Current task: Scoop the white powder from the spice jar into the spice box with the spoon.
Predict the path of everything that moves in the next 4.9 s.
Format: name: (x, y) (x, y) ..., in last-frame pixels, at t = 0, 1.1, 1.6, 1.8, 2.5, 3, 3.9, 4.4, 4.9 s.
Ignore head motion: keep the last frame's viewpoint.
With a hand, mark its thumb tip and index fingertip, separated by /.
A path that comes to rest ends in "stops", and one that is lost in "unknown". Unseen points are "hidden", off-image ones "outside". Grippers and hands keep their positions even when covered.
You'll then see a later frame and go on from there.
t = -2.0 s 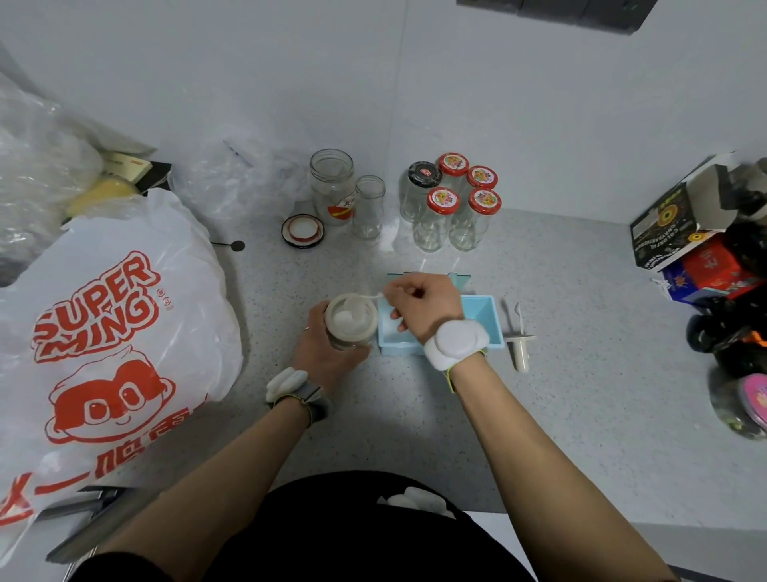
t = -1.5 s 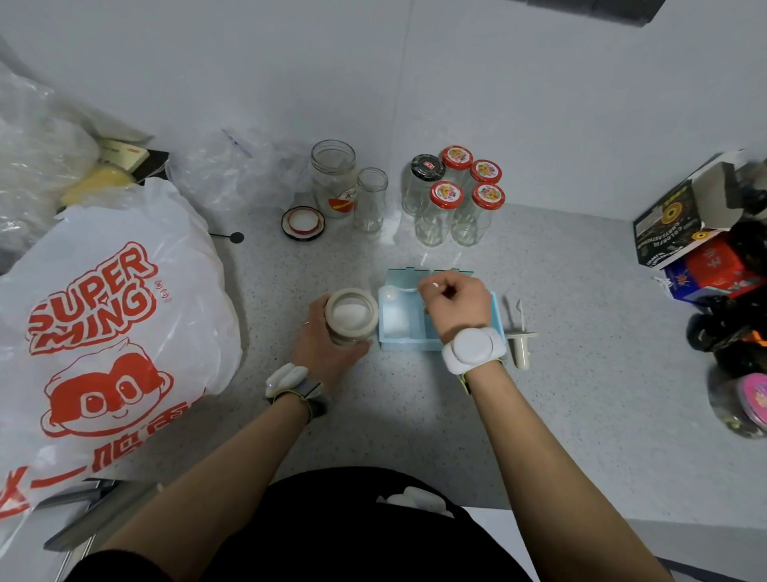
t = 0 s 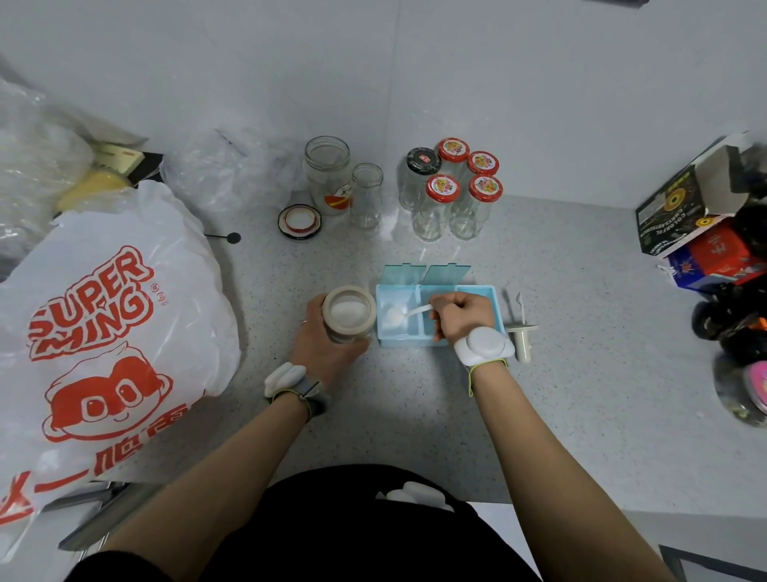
small white plastic spoon: (411, 312) (365, 300) (408, 300) (411, 311) (412, 321) (415, 314) (365, 292) (409, 296) (408, 325)
right hand: (434, 303)/(428, 311) (384, 293)/(379, 295) (421, 291)/(417, 299) (411, 309)/(404, 312) (427, 311)/(422, 320) (436, 300)/(432, 309) (385, 285)/(380, 291) (426, 280)/(420, 293) (411, 318)/(407, 321)

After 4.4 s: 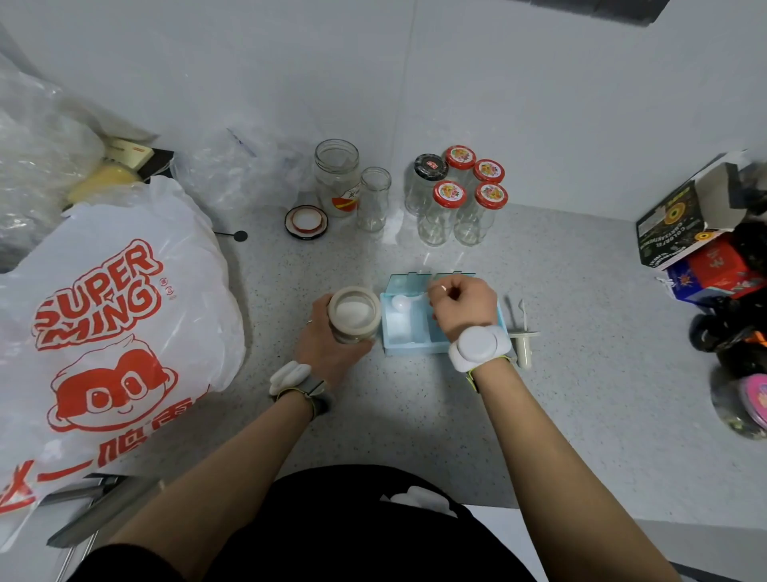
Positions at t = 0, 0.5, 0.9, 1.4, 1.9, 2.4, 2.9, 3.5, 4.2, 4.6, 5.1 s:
small white plastic spoon: (415, 299) (412, 327) (417, 328) (418, 311) (398, 289) (379, 292) (412, 321) (416, 330) (419, 318) (417, 313) (380, 298)
right hand: (432, 283)/(426, 296) (415, 320)/(411, 323) (432, 320)/(422, 328) (441, 299)/(435, 312) (429, 276)/(421, 288) (406, 284)/(399, 290) (411, 320)/(412, 330) (424, 316)/(416, 326) (440, 301)/(431, 315) (443, 295)/(436, 310) (405, 282)/(398, 295)

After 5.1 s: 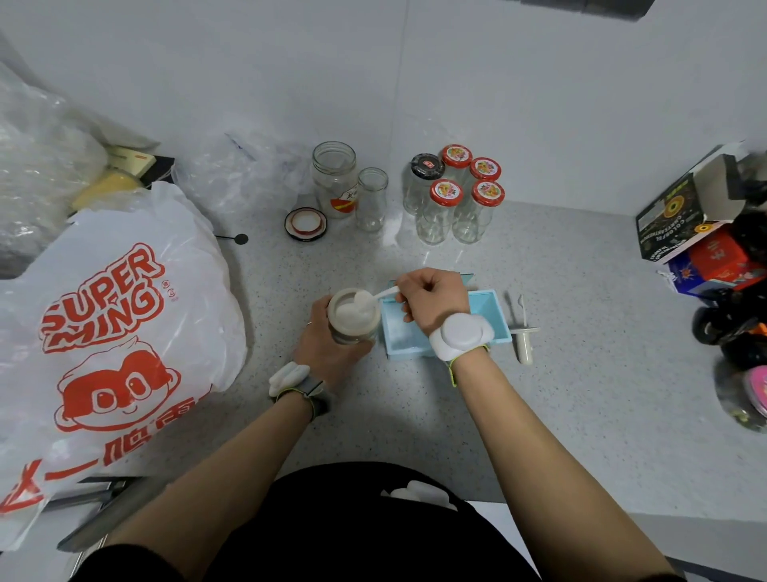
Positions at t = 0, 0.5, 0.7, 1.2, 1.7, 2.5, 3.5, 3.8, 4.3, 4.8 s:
small white plastic spoon: (379, 295) (378, 302) (386, 303) (421, 326) (411, 337) (417, 321) (421, 313) (412, 329) stops
left hand: (376, 336)/(338, 297) (377, 344)/(340, 303) (376, 351)/(342, 308) stops
right hand: (403, 279)/(396, 292) (401, 296)/(396, 302) (414, 298)/(408, 302) (415, 322)/(415, 331) (416, 326)/(410, 332) (438, 303)/(429, 313) (420, 310)/(417, 319) (428, 335)/(415, 337) (415, 330)/(406, 336) (435, 321)/(428, 331)

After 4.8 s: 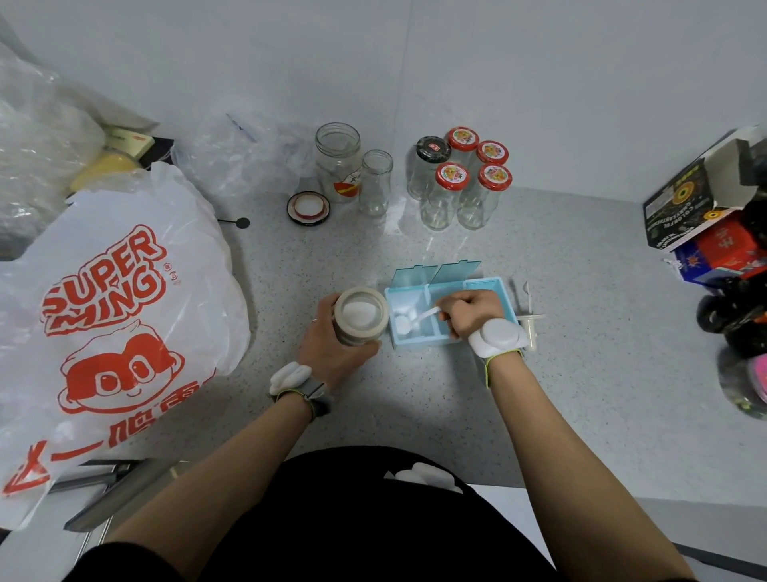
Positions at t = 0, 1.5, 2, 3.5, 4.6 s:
small white plastic spoon: (419, 318) (418, 309) (415, 323) (381, 296) (418, 327)
right hand: (440, 307)/(433, 317) (430, 306)/(424, 309) (417, 320)/(412, 323) (394, 286)/(392, 291) (430, 320)/(420, 322)

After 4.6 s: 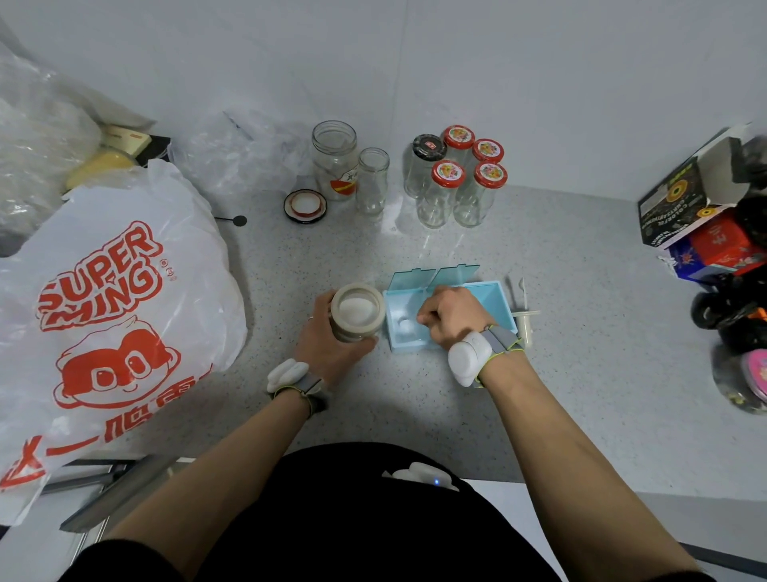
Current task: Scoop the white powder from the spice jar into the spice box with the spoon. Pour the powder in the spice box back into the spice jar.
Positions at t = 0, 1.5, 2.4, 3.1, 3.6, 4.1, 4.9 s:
small white plastic spoon: (415, 323) (383, 282) (437, 293) (455, 262) (442, 259) (430, 265) (400, 256)
light blue three-compartment spice box: (448, 314) (448, 314) (446, 312) (466, 270) (462, 258) (456, 245) (421, 228)
left hand: (379, 336)/(345, 292) (379, 336)/(347, 293) (411, 353)/(388, 275) (424, 311)/(407, 245) (421, 306)/(401, 238) (417, 300)/(388, 239) (384, 279)/(358, 214)
right hand: (426, 316)/(416, 318) (407, 267)/(402, 274) (469, 288)/(461, 293) (485, 260)/(479, 261) (461, 254)/(455, 258) (442, 270)/(435, 269) (416, 252)/(411, 258)

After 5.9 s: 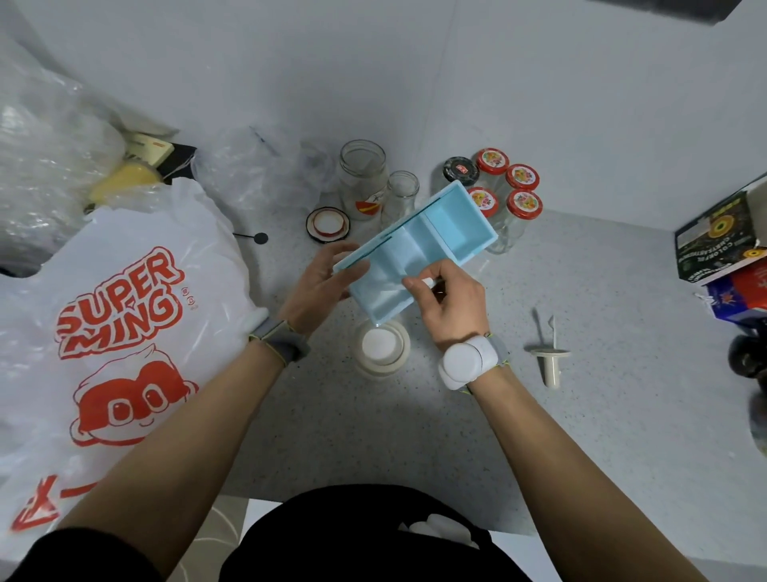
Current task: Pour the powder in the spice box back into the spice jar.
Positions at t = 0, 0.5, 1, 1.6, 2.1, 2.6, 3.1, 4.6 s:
small white plastic spoon: (395, 284) (394, 279) (380, 303) (392, 303) (396, 304) (408, 334) (393, 297) (405, 333)
light blue three-compartment spice box: (415, 252) (404, 245) (403, 254) (402, 259) (395, 261) stops
left hand: (366, 261)/(364, 249) (353, 272)/(355, 253) (353, 277)/(354, 256) (350, 272)/(353, 256) (341, 274)/(346, 259) stops
right hand: (406, 276)/(421, 285) (408, 271)/(421, 280) (390, 304)/(395, 311) (406, 294)/(405, 302) (423, 296)/(423, 306) (431, 329)/(430, 331) (418, 300)/(415, 296) (430, 329)/(425, 330)

